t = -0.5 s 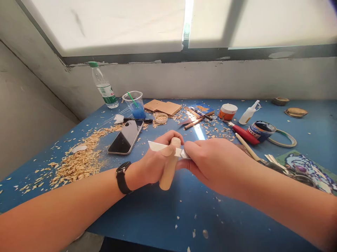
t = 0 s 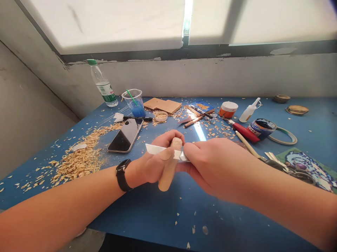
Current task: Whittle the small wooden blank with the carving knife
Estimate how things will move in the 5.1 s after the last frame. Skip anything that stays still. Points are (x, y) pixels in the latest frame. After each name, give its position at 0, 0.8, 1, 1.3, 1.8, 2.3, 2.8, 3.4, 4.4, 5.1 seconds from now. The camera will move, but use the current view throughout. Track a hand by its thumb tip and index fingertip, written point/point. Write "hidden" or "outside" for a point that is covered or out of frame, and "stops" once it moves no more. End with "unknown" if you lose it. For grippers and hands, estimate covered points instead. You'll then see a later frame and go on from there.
small wooden blank: (170, 166) (170, 162) (170, 160) (170, 161) (171, 161) (171, 168) (176, 166) (175, 161) (171, 162) (168, 177)
red-handled carving knife: (181, 155) (180, 154) (179, 154) (181, 152) (180, 156) (186, 147) (188, 148) (190, 150) (183, 153) (184, 154)
left hand: (181, 147)/(182, 148) (175, 137)/(177, 144) (178, 138)/(177, 144) (182, 138)/(178, 144) (179, 141)/(179, 144) (179, 135)/(180, 147) (186, 148)/(186, 146) (177, 136)/(185, 144) (179, 143)/(180, 145) (180, 149)/(183, 160)
right hand: (189, 165)/(195, 167) (188, 165)/(195, 168) (185, 165)/(192, 172) (183, 159)/(193, 163) (194, 166)/(197, 168) (180, 159)/(199, 157) unknown

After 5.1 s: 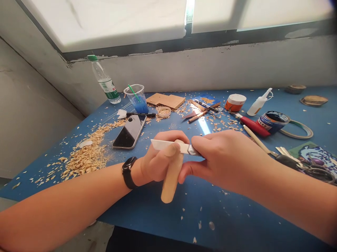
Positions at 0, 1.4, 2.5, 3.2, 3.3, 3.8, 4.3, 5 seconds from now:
small wooden blank: (173, 173) (179, 139) (181, 140) (182, 142) (182, 140) (176, 147) (176, 146) (175, 144)
red-handled carving knife: (189, 149) (184, 147) (187, 147) (187, 154) (188, 152) (191, 142) (190, 153) (193, 141)
left hand: (185, 144)/(188, 155) (201, 157)/(199, 132) (204, 159)/(193, 139) (206, 162)/(196, 143) (203, 159)/(197, 136) (206, 148)/(187, 129) unknown
right hand: (177, 166)/(192, 151) (200, 148)/(199, 150) (208, 149)/(205, 152) (210, 156)/(209, 159) (212, 154)/(210, 157) (211, 149)/(213, 155) (216, 156)/(213, 159) (216, 152)/(213, 158)

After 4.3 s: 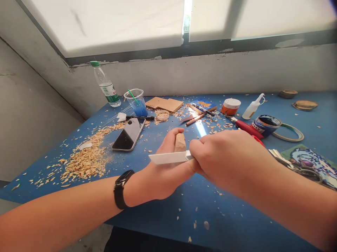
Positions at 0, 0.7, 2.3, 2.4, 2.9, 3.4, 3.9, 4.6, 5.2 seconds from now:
small wooden blank: (173, 148) (172, 146) hidden (171, 155) (179, 142) (182, 143) (181, 144) (181, 152) (181, 153)
red-handled carving knife: (186, 155) (189, 143) (190, 146) (190, 143) (205, 128) (199, 130) (185, 139) (191, 146) (192, 153)
right hand: (211, 158)/(208, 161) (211, 154)/(209, 160) (197, 156)/(205, 161) (187, 152)/(203, 155) (194, 134)/(209, 136) (188, 132)/(199, 137) (192, 146)/(193, 147) (186, 152)/(195, 153) (187, 158)/(199, 163)

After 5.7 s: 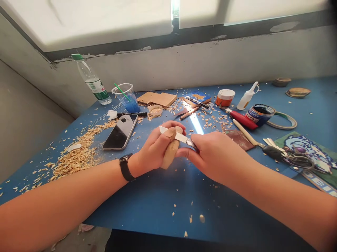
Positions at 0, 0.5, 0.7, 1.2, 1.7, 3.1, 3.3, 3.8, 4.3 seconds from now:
small wooden blank: (172, 149) (174, 146) (178, 141) (182, 143) (183, 143) (183, 139) (182, 137) (177, 134) (170, 140)
red-handled carving knife: (187, 141) (185, 149) (188, 153) (189, 156) (185, 159) (188, 148) (187, 147) (184, 145) (178, 152)
left hand: (178, 127)/(185, 132) (169, 141)/(185, 125) (178, 151)/(186, 123) (186, 156)/(192, 131) (188, 160)/(193, 126) (192, 152)/(194, 127) (191, 147)/(190, 127) (198, 151)/(186, 124) (191, 158)/(187, 126)
right hand: (177, 148)/(198, 154) (183, 157)/(198, 159) (189, 156)/(203, 163) (195, 157)/(204, 161) (195, 164)/(199, 174) (199, 151)/(200, 151) (199, 151)/(202, 152) (196, 147)/(201, 152) (201, 150)/(198, 155)

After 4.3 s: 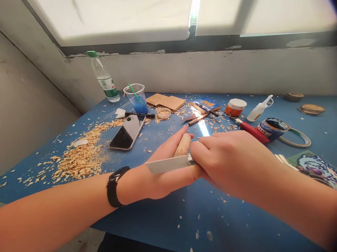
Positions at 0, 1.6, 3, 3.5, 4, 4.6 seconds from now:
small wooden blank: (183, 148) (182, 147) (188, 153) (182, 152) (185, 152) (180, 152)
red-handled carving knife: (188, 160) (191, 157) (197, 169) (195, 155) (194, 166) (194, 152)
left hand: (207, 170)/(201, 135) (210, 168)/(195, 141) (208, 181)/(197, 140) (214, 164)/(196, 145) (208, 175)/(200, 143) (209, 156)/(191, 143)
right hand: (212, 161)/(210, 166) (216, 156)/(212, 164) (225, 169)/(221, 179) (222, 164)/(215, 169) (220, 170)/(215, 177) (211, 162)/(213, 166)

